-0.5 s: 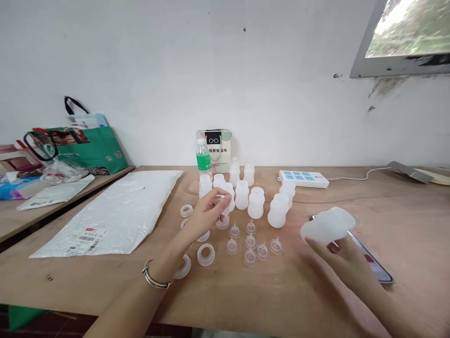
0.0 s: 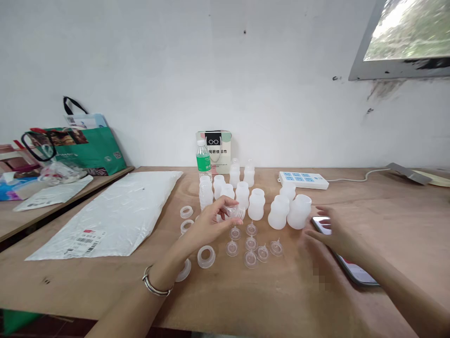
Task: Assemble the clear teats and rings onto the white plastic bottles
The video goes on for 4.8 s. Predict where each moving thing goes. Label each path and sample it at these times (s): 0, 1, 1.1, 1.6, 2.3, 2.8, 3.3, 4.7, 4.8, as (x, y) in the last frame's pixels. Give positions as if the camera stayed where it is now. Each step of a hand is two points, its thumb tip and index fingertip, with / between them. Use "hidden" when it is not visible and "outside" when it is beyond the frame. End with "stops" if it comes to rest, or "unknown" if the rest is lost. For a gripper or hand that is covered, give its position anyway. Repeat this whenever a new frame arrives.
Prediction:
white plastic bottle: (249, 177) (249, 177) (249, 177) (249, 177) (249, 177) (249, 177) (249, 177) (241, 229) (262, 220)
clear screw ring: (238, 213) (250, 225) (252, 223) (252, 226) (215, 200) (186, 201) (191, 204) hidden (192, 203)
clear teat: (230, 212) (244, 226) (245, 225) (247, 229) (268, 221) (290, 243) (284, 243) stops
clear screw ring: (249, 168) (249, 168) (249, 168) (249, 168) (249, 168) (249, 168) (249, 168) (240, 182) (238, 184)
clear teat: (250, 163) (250, 163) (250, 163) (250, 163) (250, 163) (250, 163) (250, 163) (239, 169) (232, 176)
clear bottle cap: (250, 161) (250, 161) (250, 161) (250, 161) (250, 161) (250, 161) (250, 161) (239, 167) (230, 174)
left hand: (241, 217)/(238, 207) (244, 224)/(251, 227) (243, 223)/(250, 222) (247, 224)/(252, 227) (224, 204)/(218, 188) (190, 201)/(187, 198) (193, 196)/(191, 195) (242, 180)/(248, 164) (242, 179)/(244, 171)
right hand: (305, 226)/(312, 209) (253, 223)/(245, 219) (253, 221)/(245, 217) (255, 221)/(246, 219) (277, 215)/(269, 211) (290, 243)/(290, 244) (293, 240)/(287, 229) (240, 178)/(239, 160) (244, 182)/(243, 184)

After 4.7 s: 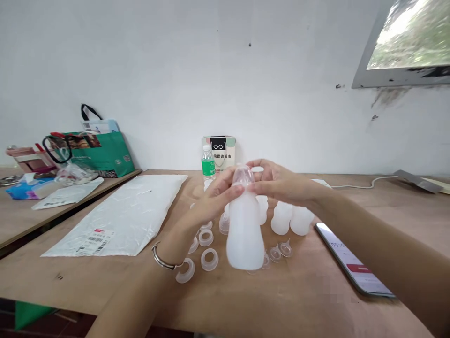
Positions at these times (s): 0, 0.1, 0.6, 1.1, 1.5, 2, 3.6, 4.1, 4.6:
white plastic bottle: (245, 233) (265, 225) (295, 292) (298, 280) (294, 269) (284, 286) (318, 239) (268, 180) (266, 192)
clear screw ring: (243, 188) (241, 190) (257, 249) (268, 244) (268, 236) (254, 252) (219, 242) (223, 241) (230, 232)
clear teat: (243, 176) (235, 182) (246, 236) (260, 233) (262, 225) (247, 243) (208, 243) (210, 240) (219, 230)
clear bottle cap: (243, 174) (234, 180) (245, 232) (232, 222) (227, 217) stops
left hand: (246, 186)/(252, 171) (246, 186)/(247, 177) (256, 226)/(258, 227) unknown
right hand: (243, 185)/(243, 167) (248, 188)/(246, 190) (264, 242)/(251, 265) (272, 245)/(263, 242) (274, 231)/(267, 249) (254, 270)/(249, 263) (299, 233)/(305, 210) (262, 180)/(267, 173) (263, 182)/(266, 164)

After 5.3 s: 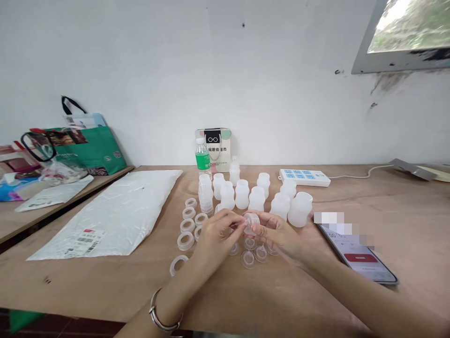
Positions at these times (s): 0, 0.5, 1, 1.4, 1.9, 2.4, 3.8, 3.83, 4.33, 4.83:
white plastic bottle: (234, 175) (234, 175) (234, 175) (234, 175) (234, 175) (235, 176) (316, 230) (316, 231) (306, 226) (284, 256)
clear screw ring: (252, 223) (251, 230) (254, 221) (180, 207) (170, 235) hidden (168, 238) stops
clear teat: (247, 223) (242, 227) (258, 223) (284, 218) (284, 258) (283, 264) stops
clear ring with teat: (234, 163) (234, 163) (234, 163) (234, 163) (234, 163) (234, 163) (281, 215) (281, 217) (277, 209) (258, 217)
clear bottle cap: (234, 161) (234, 161) (234, 161) (234, 161) (234, 161) (233, 160) (169, 198) (179, 206) (221, 205) (221, 211)
left hand: (244, 224)/(247, 226) (247, 233)/(241, 225) (256, 233)/(254, 213) (186, 217)/(180, 202) (175, 236)/(171, 223) (234, 165)/(236, 156) (180, 197)/(176, 193) (187, 203)/(179, 195) (222, 212)/(224, 197) (267, 228)/(284, 214)
right hand: (252, 225)/(241, 219) (246, 245)/(239, 224) (261, 218)/(250, 220) (281, 215)/(278, 219) (285, 259)/(283, 256) (282, 267)/(282, 258) (309, 235)/(302, 221) (311, 234)/(303, 221) (303, 225)/(296, 216) (285, 232)/(268, 247)

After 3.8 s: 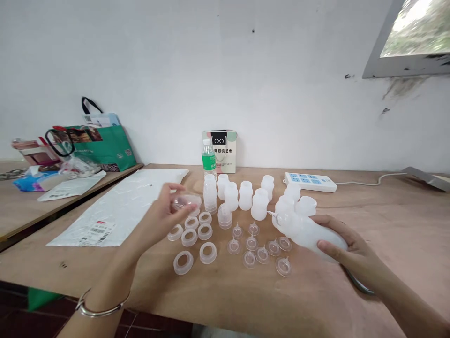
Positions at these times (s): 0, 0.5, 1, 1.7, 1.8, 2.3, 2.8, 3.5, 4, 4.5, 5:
white plastic bottle: (318, 236) (308, 231) (283, 257) (283, 251) (281, 251) (269, 246) (284, 230) (315, 244) stops
clear ring with teat: (283, 220) (279, 212) (260, 218) (255, 225) (254, 223) (247, 220) (233, 209) (245, 227) (256, 248) (256, 251) (263, 245)
clear bottle cap: (185, 204) (225, 206) (225, 210) stops
left hand: (193, 201)/(185, 194) (225, 213)/(228, 198) (268, 229)/(286, 217) (262, 235)/(267, 220) (261, 232)/(265, 218) (254, 224)/(256, 217) (239, 211)/(237, 208) (258, 237)/(242, 224) (269, 267)/(263, 239) (272, 266)/(266, 253) (268, 263)/(266, 235)
right hand: (312, 239)/(305, 225) (304, 229)/(298, 221) (286, 235)/(268, 249) unknown

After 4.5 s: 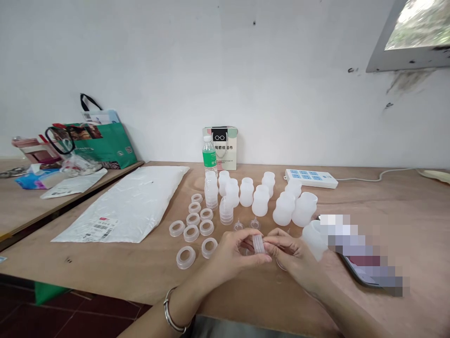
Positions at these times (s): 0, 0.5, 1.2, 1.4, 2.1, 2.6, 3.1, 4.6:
clear ring with teat: (257, 244) (264, 238) (266, 245) (265, 243) (264, 240) (265, 244) (279, 249) (251, 215)
left hand: (273, 259)/(267, 246) (269, 255)/(267, 229) (263, 253)/(265, 246) (272, 264)/(263, 241) (268, 257)/(264, 250) (271, 268)/(266, 237) (248, 252)/(258, 243) (249, 223)/(252, 207)
right hand: (263, 244)/(255, 248) (272, 238)/(263, 241) (272, 242)/(263, 245) (272, 241)/(262, 243) (272, 243)/(268, 244) (271, 243)/(275, 238) (274, 248)/(266, 232) (261, 214)/(256, 206)

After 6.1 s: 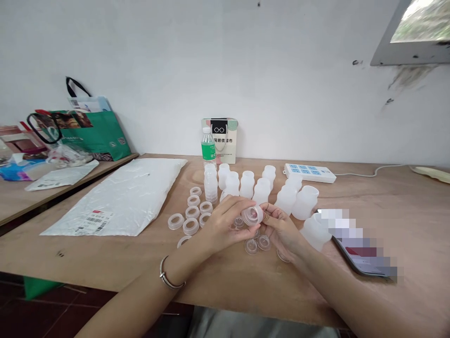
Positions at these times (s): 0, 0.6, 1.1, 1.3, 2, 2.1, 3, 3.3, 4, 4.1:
white plastic bottle: (316, 231) (316, 231) (316, 231) (316, 231) (316, 231) (314, 234) (267, 205) (269, 209) (270, 211) (273, 212)
clear ring with teat: (252, 215) (249, 212) (252, 219) (249, 215) (243, 200) (241, 197) (236, 200) (238, 201) (245, 196) (249, 196)
left hand: (256, 223)/(259, 208) (253, 218)/(257, 205) (255, 226)/(259, 212) (254, 224)/(257, 209) (243, 203)/(241, 194) (243, 201)/(240, 192) (241, 200)/(240, 194) (244, 208)/(243, 194) (244, 209)/(234, 175) (241, 201)/(233, 175)
right hand: (257, 211)/(259, 214) (260, 210)/(260, 215) (257, 213)/(259, 216) (259, 213)/(260, 216) (318, 235)/(355, 215) (308, 237)/(338, 216) (274, 216)/(267, 198) (271, 222)/(267, 204) (265, 225)/(265, 209) (267, 225)/(267, 208)

